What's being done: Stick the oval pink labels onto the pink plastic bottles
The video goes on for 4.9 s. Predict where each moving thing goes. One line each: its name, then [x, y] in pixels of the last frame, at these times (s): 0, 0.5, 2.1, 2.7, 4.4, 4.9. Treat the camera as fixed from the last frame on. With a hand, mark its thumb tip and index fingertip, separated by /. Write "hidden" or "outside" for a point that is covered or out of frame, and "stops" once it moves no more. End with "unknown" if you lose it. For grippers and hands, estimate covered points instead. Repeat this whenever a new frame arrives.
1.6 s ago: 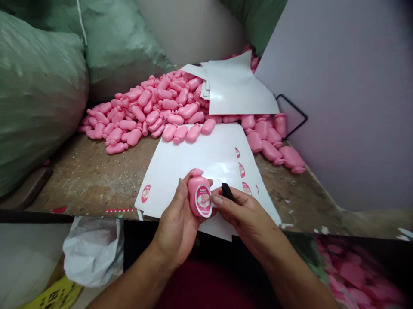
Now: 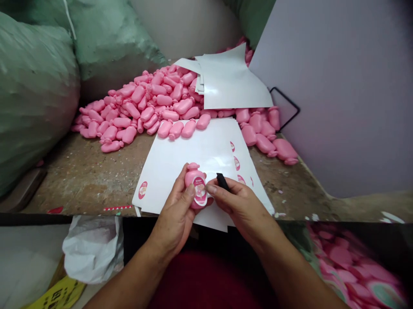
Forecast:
pink plastic bottle: [196, 186] [197, 184] [101, 226] hidden hidden hidden
black tweezers: [223, 182] [224, 188] hidden hidden hidden [284, 69]
white label backing sheet: [197, 157] [197, 157] [197, 157] [197, 173] hidden [233, 61]
left hand: [196, 180]/[194, 165] [210, 193]/[197, 166] [76, 222]/[62, 220] [146, 195]/[147, 183] unknown

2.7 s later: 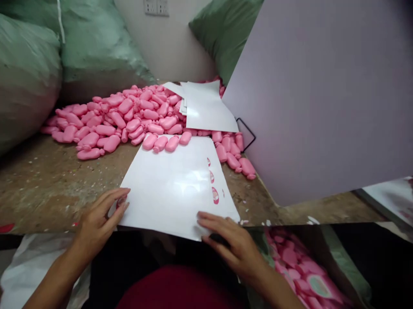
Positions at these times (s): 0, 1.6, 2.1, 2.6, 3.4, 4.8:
pink plastic bottle: [150, 142] [150, 142] [150, 142] [150, 142] [168, 152] [152, 184]
black tweezers: hidden hidden [244, 108] [239, 124] hidden [183, 199]
white label backing sheet: [177, 185] outside [210, 95] [206, 107] [207, 111] [207, 111]
white sheet of oval pink labels: hidden [174, 188] [174, 188] [177, 185] [183, 178] [183, 178]

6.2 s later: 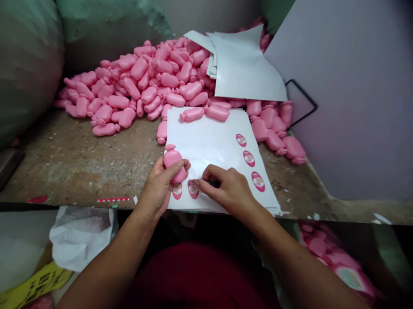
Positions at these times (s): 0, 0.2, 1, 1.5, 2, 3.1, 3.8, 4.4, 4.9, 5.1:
pink plastic bottle: [174, 164] [176, 165] [200, 185] [200, 186] [199, 182] [76, 232] hidden hidden hidden hidden
pink plastic bottle: [105, 130] [105, 130] [105, 130] [105, 130] [105, 130] [105, 130] [141, 143] [176, 159] stops
black tweezers: [212, 183] [216, 183] [240, 183] [239, 183] [232, 183] hidden [227, 185] [204, 184] stops
oval pink label: [194, 189] [212, 184] [218, 199] [216, 198] [217, 198] hidden hidden hidden hidden hidden
oval pink label: [177, 191] [177, 191] [177, 191] [177, 191] [177, 191] [177, 191] [177, 191] [177, 191] [177, 191] [188, 189]
left hand: [185, 160]/[178, 156] [190, 163]/[182, 157] [187, 157]/[212, 166] [193, 157]/[211, 167] [209, 176]/[209, 168] [64, 197]/[46, 186] [147, 145]/[145, 134] [182, 155]/[179, 149] stops
right hand: [198, 178]/[208, 184] [211, 171]/[222, 180] [210, 178]/[213, 178] [208, 177]/[211, 178] [212, 174]/[215, 176] [233, 166]/[230, 168] [215, 183]/[211, 183] [198, 180]/[198, 183] [198, 181]/[200, 182] [192, 182]/[203, 187]

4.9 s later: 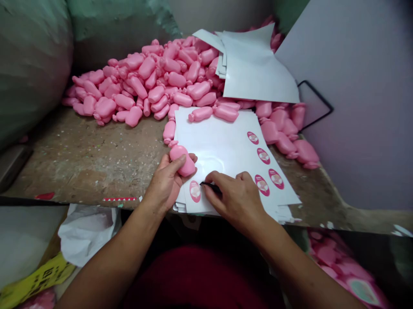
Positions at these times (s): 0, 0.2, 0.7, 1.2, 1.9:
pink plastic bottle: [182, 160] [182, 160] [208, 186] [212, 191] [211, 187]
black tweezers: [212, 187] [211, 188] [246, 187] [246, 189] [242, 187]
oval pink label: [195, 191] [194, 192] [211, 192] [208, 195] [211, 190]
left hand: [186, 156]/[182, 151] [187, 156]/[182, 150] [200, 162]/[207, 164] [194, 160]/[214, 167] [220, 191]/[217, 169]
right hand: [204, 183]/[206, 185] [199, 184]/[210, 190] [218, 180]/[230, 192] [216, 183]/[226, 195] [218, 177]/[227, 187]

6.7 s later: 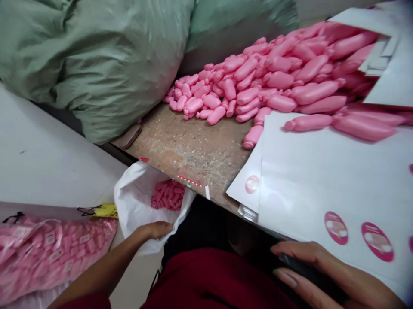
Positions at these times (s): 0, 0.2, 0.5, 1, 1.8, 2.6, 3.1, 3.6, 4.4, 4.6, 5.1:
pink plastic bottle: [254, 136] [254, 136] [254, 136] [230, 122] [296, 186] [303, 181] [305, 181] [297, 179] [363, 220] [360, 220] [355, 218]
black tweezers: hidden [369, 271] outside hidden outside [367, 229] [364, 228] [374, 230] outside outside outside
oval pink label: [336, 227] [336, 227] [336, 227] [336, 227] [336, 227] [336, 227] [336, 227] [336, 227] [368, 234] [363, 231] [357, 229]
left hand: [175, 219]/[173, 214] [183, 207]/[185, 209] [256, 135]/[255, 131] [247, 125]/[235, 116] [316, 195]/[286, 173] [346, 189]/[308, 168] [344, 185]/[310, 166] [324, 176]/[306, 165] [367, 171]/[389, 196] [352, 171]/[387, 198] [346, 173]/[380, 196]

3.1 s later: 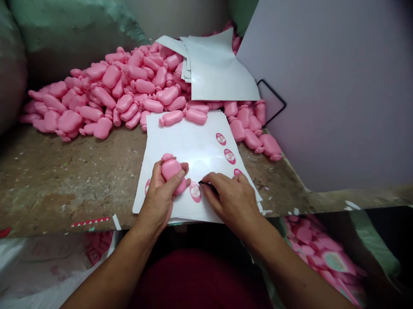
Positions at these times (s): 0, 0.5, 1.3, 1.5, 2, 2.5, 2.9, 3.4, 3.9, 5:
pink plastic bottle: [173, 173] [170, 173] [190, 196] [189, 196] [189, 195] [190, 193] [190, 195] [64, 273] hidden hidden
pink plastic bottle: [103, 128] [103, 128] [103, 128] [103, 128] [103, 128] [103, 128] [103, 128] [103, 128] [101, 125] [181, 162]
black tweezers: [210, 186] [213, 185] [231, 191] [229, 192] [227, 191] [227, 190] [216, 188] [229, 172] [244, 182] [218, 185]
oval pink label: [196, 192] [196, 192] [195, 203] [193, 203] [192, 201] [193, 199] [193, 200] hidden hidden hidden
left hand: [185, 169]/[173, 159] [177, 166]/[172, 159] [171, 166]/[197, 171] [166, 168]/[196, 173] [167, 169]/[194, 172] [186, 176]/[196, 171] [212, 220]/[196, 171] [66, 279]/[80, 251] [108, 117]/[107, 125] [195, 164]/[186, 153]
right hand: [203, 182]/[203, 185] [205, 182]/[205, 185] [199, 188]/[214, 197] [198, 189]/[213, 198] [199, 187]/[210, 196] [198, 185]/[210, 195] [193, 191]/[207, 182] [209, 171]/[215, 171] [230, 177]/[226, 178] [209, 182]/[209, 184]

